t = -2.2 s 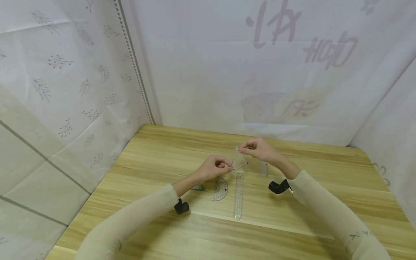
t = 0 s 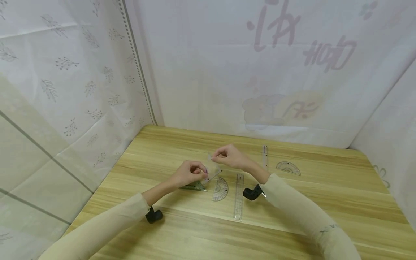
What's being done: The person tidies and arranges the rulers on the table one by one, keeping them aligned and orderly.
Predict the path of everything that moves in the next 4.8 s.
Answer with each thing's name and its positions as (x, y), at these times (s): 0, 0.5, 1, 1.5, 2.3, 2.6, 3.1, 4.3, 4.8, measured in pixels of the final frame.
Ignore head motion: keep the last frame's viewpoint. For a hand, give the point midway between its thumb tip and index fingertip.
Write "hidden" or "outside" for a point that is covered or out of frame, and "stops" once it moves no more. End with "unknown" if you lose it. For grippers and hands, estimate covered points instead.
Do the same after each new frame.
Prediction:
clear triangle set square with black dots: (213, 170) (209, 172) (206, 173) (198, 169) (197, 171) (195, 174) (194, 178) (192, 184) (190, 191)
left hand: (202, 177) (198, 166) (196, 161) (188, 158) (180, 165) (176, 173) (172, 183) (173, 188) (171, 194)
right hand: (207, 161) (203, 162) (199, 164) (198, 171) (199, 172) (197, 174) (194, 173) (195, 188) (193, 193)

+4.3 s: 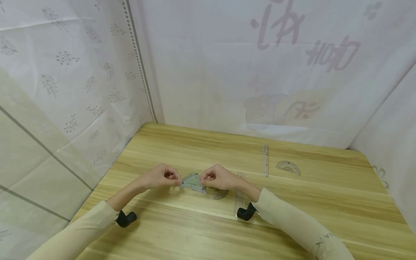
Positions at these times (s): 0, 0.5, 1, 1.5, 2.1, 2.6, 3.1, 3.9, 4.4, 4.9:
clear triangle set square with black dots: (193, 183) (192, 190) (193, 193) (188, 195) (185, 196) (184, 198) (193, 199) stops
left hand: (174, 186) (172, 192) (169, 197) (168, 198) (166, 199) (165, 201) (167, 195) (185, 179) (194, 176) (208, 174)
right hand: (196, 186) (194, 191) (191, 195) (189, 198) (189, 200) (187, 201) (189, 199) (211, 189) (234, 183) (245, 179)

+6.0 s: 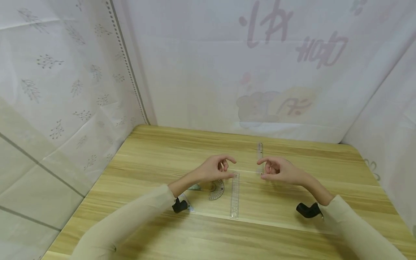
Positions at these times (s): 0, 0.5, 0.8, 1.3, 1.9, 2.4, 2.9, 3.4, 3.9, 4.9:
left hand: (230, 170) (240, 167) (245, 167) (250, 168) (255, 166) (259, 165) (256, 167) stops
right hand: (256, 172) (263, 164) (263, 160) (263, 155) (262, 151) (260, 146) stops

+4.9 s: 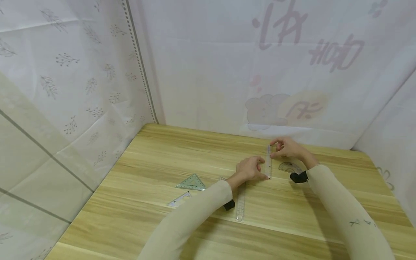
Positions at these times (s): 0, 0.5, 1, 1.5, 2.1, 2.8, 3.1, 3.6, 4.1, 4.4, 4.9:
clear straight ruler with black dots: (268, 162) (267, 162) (268, 162) (269, 161) (270, 160) (270, 159) (269, 159) (265, 162) (261, 164) (260, 166) (257, 170)
left hand: (262, 170) (261, 171) (261, 175) (260, 174) (260, 175) (260, 175) (258, 176) (255, 179) (251, 182) (249, 184) (246, 189)
right hand: (267, 151) (265, 150) (265, 150) (268, 150) (270, 146) (271, 144) (269, 143) (267, 145) (263, 147) (262, 148) (258, 152)

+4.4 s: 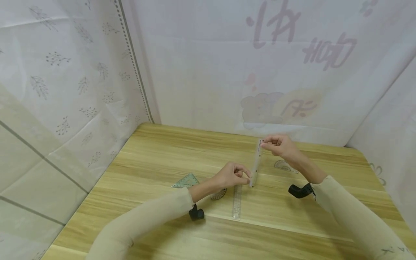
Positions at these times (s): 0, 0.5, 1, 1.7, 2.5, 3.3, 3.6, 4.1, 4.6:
clear straight ruler with black dots: (256, 163) (253, 168) (252, 172) (253, 179) (253, 189) (252, 192) (252, 194) (251, 196) (249, 196)
left hand: (246, 182) (242, 187) (241, 192) (242, 199) (243, 209) (242, 212) stops
right hand: (258, 146) (253, 150) (254, 154) (255, 161) (253, 169) (253, 173) (252, 175) (250, 177) (248, 178)

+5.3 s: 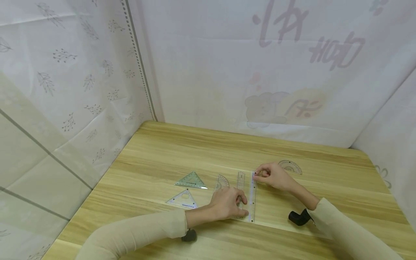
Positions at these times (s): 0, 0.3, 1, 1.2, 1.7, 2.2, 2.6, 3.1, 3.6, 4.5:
left hand: (242, 211) (241, 210) (242, 210) (242, 210) (245, 202) (249, 198) (254, 190) (258, 182) (259, 175) (268, 167)
right hand: (250, 179) (250, 180) (249, 180) (249, 181) (252, 178) (257, 178) (264, 179) (274, 175) (282, 173) (291, 170)

